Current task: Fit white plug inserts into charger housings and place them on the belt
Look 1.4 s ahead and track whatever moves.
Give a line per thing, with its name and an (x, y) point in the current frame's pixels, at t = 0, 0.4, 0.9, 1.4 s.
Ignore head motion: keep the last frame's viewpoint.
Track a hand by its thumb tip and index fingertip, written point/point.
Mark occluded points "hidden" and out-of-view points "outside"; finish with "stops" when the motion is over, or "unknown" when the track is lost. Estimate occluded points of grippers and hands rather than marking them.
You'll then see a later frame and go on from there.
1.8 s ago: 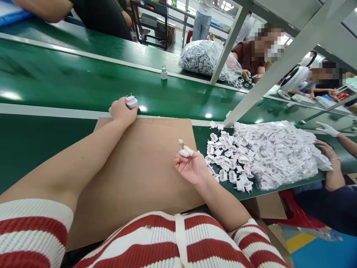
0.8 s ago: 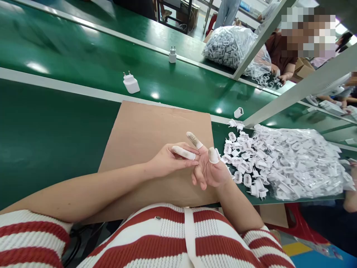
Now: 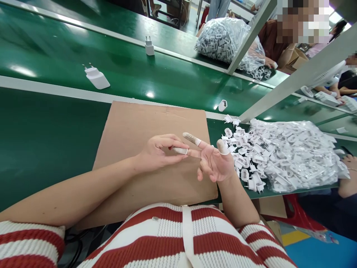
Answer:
white charger housing: (223, 106) (223, 106) (223, 106) (213, 107)
white plug insert: hidden (213, 152) (215, 147) (223, 132)
left hand: (189, 158)/(192, 153) (185, 146)/(184, 136) (199, 118)/(197, 109) (208, 110)/(207, 108)
right hand: (215, 135)/(184, 140) (240, 130)/(241, 121) (216, 150)/(210, 143) (220, 130)/(217, 129)

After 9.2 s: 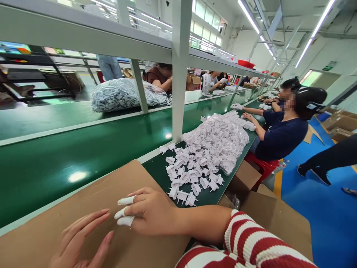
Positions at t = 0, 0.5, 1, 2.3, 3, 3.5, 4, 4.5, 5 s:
white plug insert: hidden hidden hidden hidden hidden hidden (126, 189) (136, 220) (134, 225)
left hand: (108, 232)/(113, 216) (110, 231)/(109, 216) (112, 232)/(118, 220) (121, 230)/(115, 207) (131, 227)/(130, 214) (131, 228)/(131, 217) (125, 227)/(130, 215) (119, 207)/(119, 201) (163, 141)/(150, 138)
right hand: (119, 223)/(116, 218) (118, 215)/(116, 224) (119, 230)/(108, 239) (118, 229)/(117, 225) (169, 157)/(163, 151) unknown

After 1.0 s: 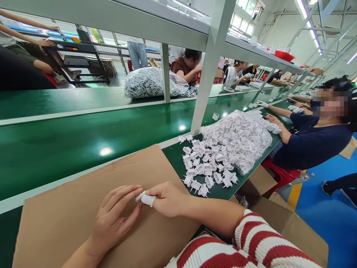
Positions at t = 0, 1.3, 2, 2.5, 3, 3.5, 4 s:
white plug insert: hidden hidden hidden hidden (151, 167) (154, 196) (153, 199)
left hand: (137, 200)/(143, 191) (143, 200)/(141, 180) (150, 200)/(150, 190) (150, 201)/(150, 192) (146, 199)/(150, 190) (142, 181)/(141, 177) (182, 131)/(170, 126)
right hand: (143, 200)/(133, 205) (142, 199)/(141, 195) (186, 146)/(181, 140) unknown

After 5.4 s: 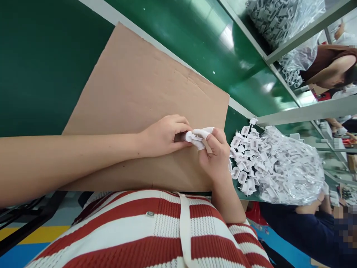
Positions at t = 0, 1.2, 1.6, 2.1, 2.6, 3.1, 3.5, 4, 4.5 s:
white charger housing: (184, 137) (183, 147) (179, 150) (175, 153) (185, 140) (185, 139) (189, 140) hidden (220, 150)
white plug insert: hidden hidden (177, 138) (174, 139) (182, 146) (184, 147) (185, 147) (185, 151) (221, 137)
left hand: (193, 142)/(193, 139) (186, 138)/(189, 142) (191, 149)/(184, 149) (194, 122)/(183, 151) (189, 150)/(203, 142) (188, 152)/(202, 142) (191, 153)/(201, 141) (187, 149)/(201, 144) (187, 143)/(187, 131)
right hand: (200, 140)/(193, 134) (195, 152)/(200, 140) (190, 156)/(194, 144) (190, 160)/(193, 147) (199, 148)/(202, 142) (199, 149)/(203, 141) (198, 152)/(207, 142) (200, 151)/(208, 143) (196, 141)/(202, 127)

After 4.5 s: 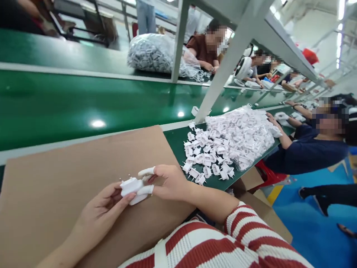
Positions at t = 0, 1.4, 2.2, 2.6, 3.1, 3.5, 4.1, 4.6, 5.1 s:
white charger housing: (134, 193) (17, 145) (17, 145) (17, 145) (17, 145) (17, 145) hidden hidden hidden
white plug insert: (128, 184) outside outside outside outside hidden hidden hidden hidden
white charger housing: (195, 111) (195, 111) (195, 111) (161, 118) (126, 181) (133, 184) (125, 196) (116, 202) (104, 210)
white plug insert: hidden (156, 162) (156, 172) (172, 154) (131, 186) (97, 212) (60, 237) (52, 240) (70, 231)
left hand: (136, 195)/(135, 184) (156, 150)/(159, 152) (161, 118)/(151, 114) (161, 122)/(161, 116) (147, 186)/(128, 163) (149, 189)/(143, 166) (147, 188)/(148, 184) (147, 188)/(148, 185) (146, 188)/(149, 178)
right hand: (140, 188)/(140, 173) (164, 158)/(162, 154) (156, 175)/(155, 167) (165, 160)/(166, 147) (152, 173)/(150, 166) (157, 170)/(148, 165) (151, 181)/(137, 180) (151, 180)/(139, 181) (147, 181)/(141, 161)

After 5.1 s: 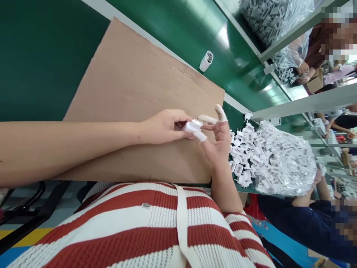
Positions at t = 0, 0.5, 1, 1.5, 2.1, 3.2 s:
white charger housing: (189, 127) (183, 38) outside outside outside hidden
white plug insert: (196, 125) (182, 30) outside outside hidden hidden
white charger housing: (206, 61) (206, 61) (206, 61) (212, 113) (199, 126) (183, 124)
white plug insert: hidden (228, 130) (238, 124) (231, 129) (214, 125) (190, 125)
left hand: (196, 135)/(195, 129) (188, 58)/(176, 44) (193, 38)/outside (201, 117)/(200, 111) (196, 136)/(195, 130) (195, 133)/(192, 131)
right hand: (198, 130)/(207, 110) (224, 135)/(223, 124) (226, 125)/(234, 118) (235, 130)/(226, 118) (216, 129)/(218, 124) (198, 131)/(195, 123)

